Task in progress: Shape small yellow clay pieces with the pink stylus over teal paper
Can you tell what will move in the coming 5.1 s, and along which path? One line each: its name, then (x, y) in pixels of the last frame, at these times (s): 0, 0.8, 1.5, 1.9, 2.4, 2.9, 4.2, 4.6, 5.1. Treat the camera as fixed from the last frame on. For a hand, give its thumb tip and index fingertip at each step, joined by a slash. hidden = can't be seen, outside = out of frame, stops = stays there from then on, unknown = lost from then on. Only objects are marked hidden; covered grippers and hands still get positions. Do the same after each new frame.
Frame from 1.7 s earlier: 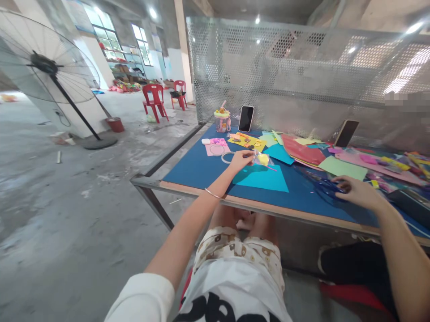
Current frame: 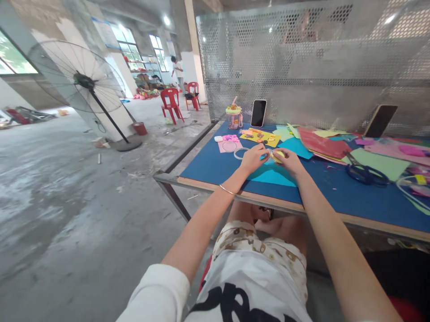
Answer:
left hand: (269, 156)/(269, 158) (269, 151)/(269, 150) (262, 146)/(261, 147) (260, 144)/(263, 143) (277, 151)/(277, 153) (262, 153)/(263, 152) (269, 163)/(270, 162) (268, 158)/(269, 159) (266, 151)/(265, 151)
right hand: (272, 154)/(272, 153) (275, 151)/(277, 148) (276, 152)/(276, 149) (252, 176)/(249, 157) (236, 190)/(222, 180) (273, 167)/(274, 149) (274, 162)/(271, 154) (275, 160)/(272, 154) (277, 154)/(273, 152)

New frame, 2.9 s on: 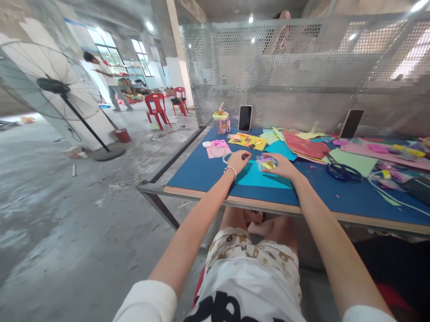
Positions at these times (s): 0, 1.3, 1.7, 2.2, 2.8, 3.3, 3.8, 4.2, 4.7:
left hand: (250, 157)/(252, 156) (258, 167)/(259, 166) (257, 161)/(258, 162) (254, 155)/(253, 155) (256, 158)/(256, 157) (257, 159)/(258, 155) (257, 156)/(254, 156) (253, 155)/(254, 152) (251, 154)/(252, 152)
right hand: (262, 170)/(262, 152) (262, 165)/(259, 158) (263, 163)/(260, 157) (265, 157)/(261, 156) (256, 156)/(254, 159) (256, 157)/(255, 156) (258, 155)/(256, 155) (260, 153)/(255, 155) (257, 155)/(253, 154)

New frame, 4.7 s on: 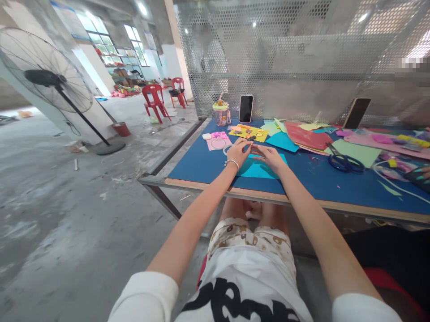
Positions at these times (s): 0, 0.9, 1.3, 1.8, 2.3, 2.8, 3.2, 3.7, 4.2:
thin pink stylus: (258, 146) (261, 153) hidden hidden hidden hidden hidden hidden (262, 155)
left hand: (251, 146)/(253, 144) (253, 154)/(262, 141) (252, 154)/(262, 141) (254, 155)/(265, 143) stops
right hand: (258, 146)/(253, 146) (263, 147)/(259, 142) (269, 147)/(261, 141) (273, 145)/(266, 139) (270, 150)/(265, 140) (269, 150)/(265, 139) (269, 149)/(265, 140) (268, 151)/(264, 140) (267, 152)/(263, 141)

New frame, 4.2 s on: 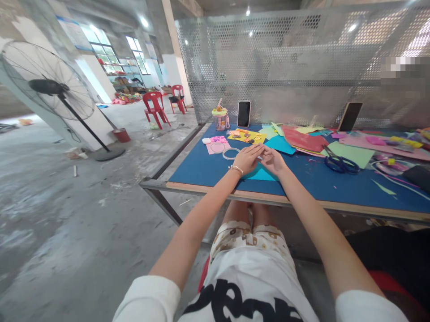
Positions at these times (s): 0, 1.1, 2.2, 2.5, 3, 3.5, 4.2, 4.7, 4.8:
left hand: (255, 160)/(263, 149) (256, 154)/(258, 152) (255, 153)/(254, 152) (255, 152)/(254, 152) (254, 153)/(254, 152) (254, 151)/(256, 148) (256, 151)/(256, 151) stops
right hand: (265, 155)/(261, 144) (260, 156)/(256, 146) (257, 151)/(255, 153) stops

